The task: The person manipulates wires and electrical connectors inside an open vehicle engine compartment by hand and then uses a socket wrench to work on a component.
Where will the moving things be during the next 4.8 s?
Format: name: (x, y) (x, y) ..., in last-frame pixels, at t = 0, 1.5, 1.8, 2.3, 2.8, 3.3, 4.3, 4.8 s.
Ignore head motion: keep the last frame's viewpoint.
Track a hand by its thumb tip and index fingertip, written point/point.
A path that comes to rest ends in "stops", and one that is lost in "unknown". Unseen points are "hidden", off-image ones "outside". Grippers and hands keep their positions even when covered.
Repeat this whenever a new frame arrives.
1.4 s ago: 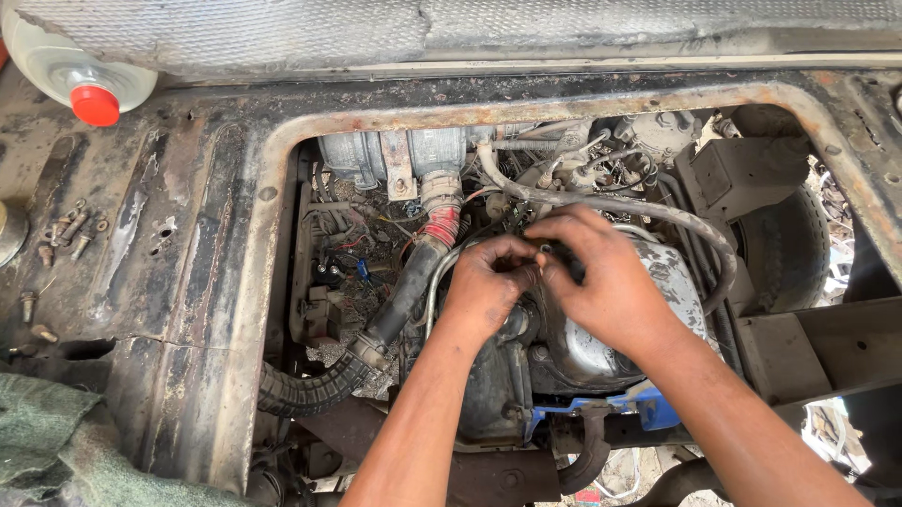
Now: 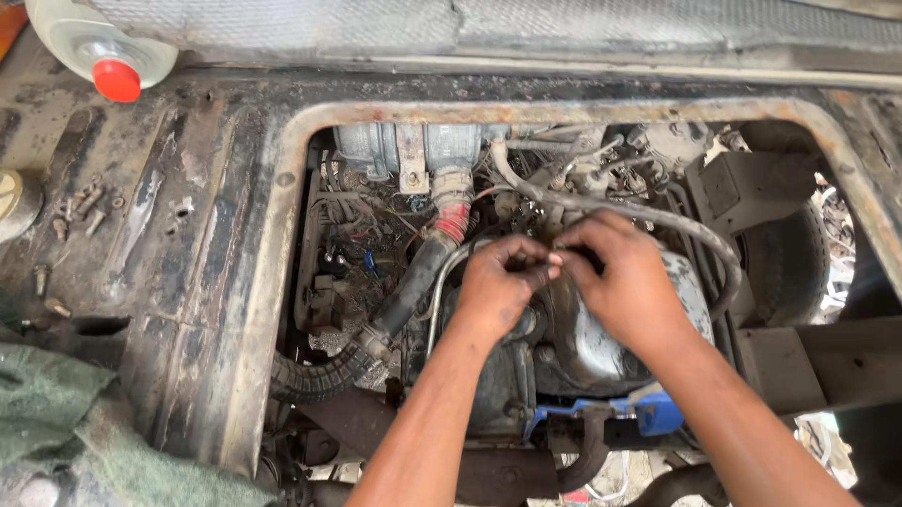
right hand: (563, 257)/(561, 239) (568, 268)/(543, 242) (569, 274)/(544, 244) (549, 272)/(547, 239) (558, 264)/(553, 225) (559, 262)/(557, 222) (559, 271)/(548, 237) (568, 273)/(551, 241)

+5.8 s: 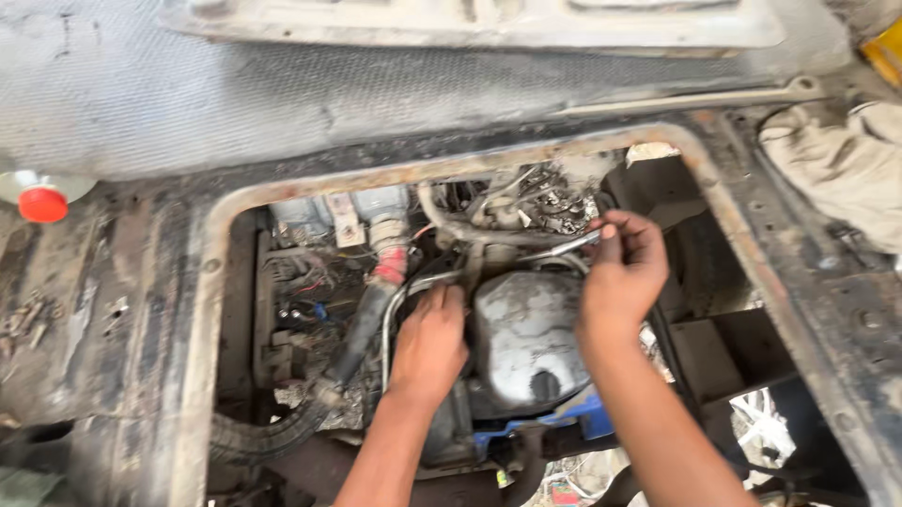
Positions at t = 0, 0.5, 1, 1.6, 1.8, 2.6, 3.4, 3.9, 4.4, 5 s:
chrome socket wrench: (569, 245) (579, 241) (567, 230) (567, 248) (575, 245) (583, 251) (569, 244) (556, 247) stops
left hand: (455, 326)/(458, 302) (807, 218)/(777, 221) (869, 189)/(827, 161) (486, 397)/(477, 386) (487, 391)/(480, 381) (470, 394)/(480, 372) (484, 388)/(484, 372) (473, 395)/(477, 383) (487, 392)/(485, 380) (474, 400)/(479, 380)
right hand: (606, 226)/(610, 219) (602, 227)/(599, 221) (586, 216)/(589, 208) (583, 210)/(591, 218) (593, 207)/(606, 212) (602, 201)/(616, 216) (590, 202)/(603, 210) (578, 207)/(590, 218) stops

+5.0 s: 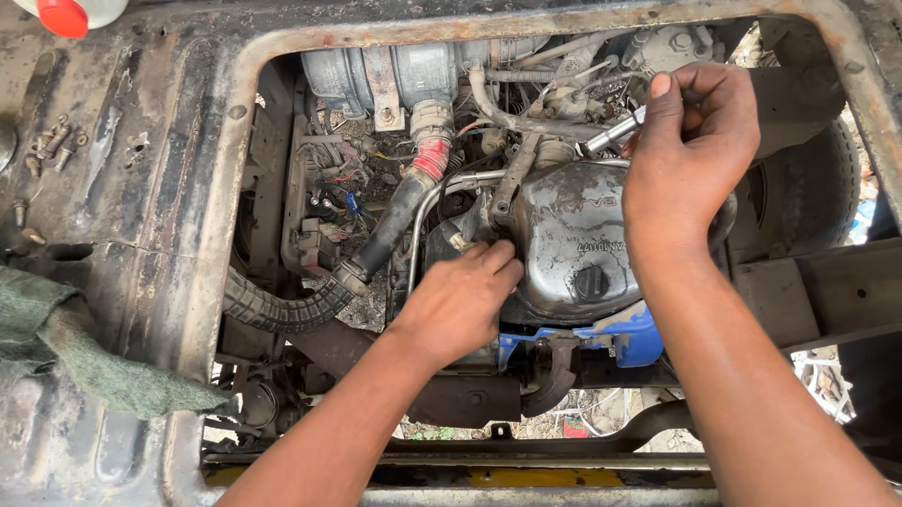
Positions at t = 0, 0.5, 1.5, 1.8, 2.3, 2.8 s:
left hand: (493, 304)/(500, 283) (495, 296)/(506, 269) (497, 293)/(498, 276) (518, 293)/(507, 284) (514, 292)/(507, 282) (511, 291)/(512, 278)

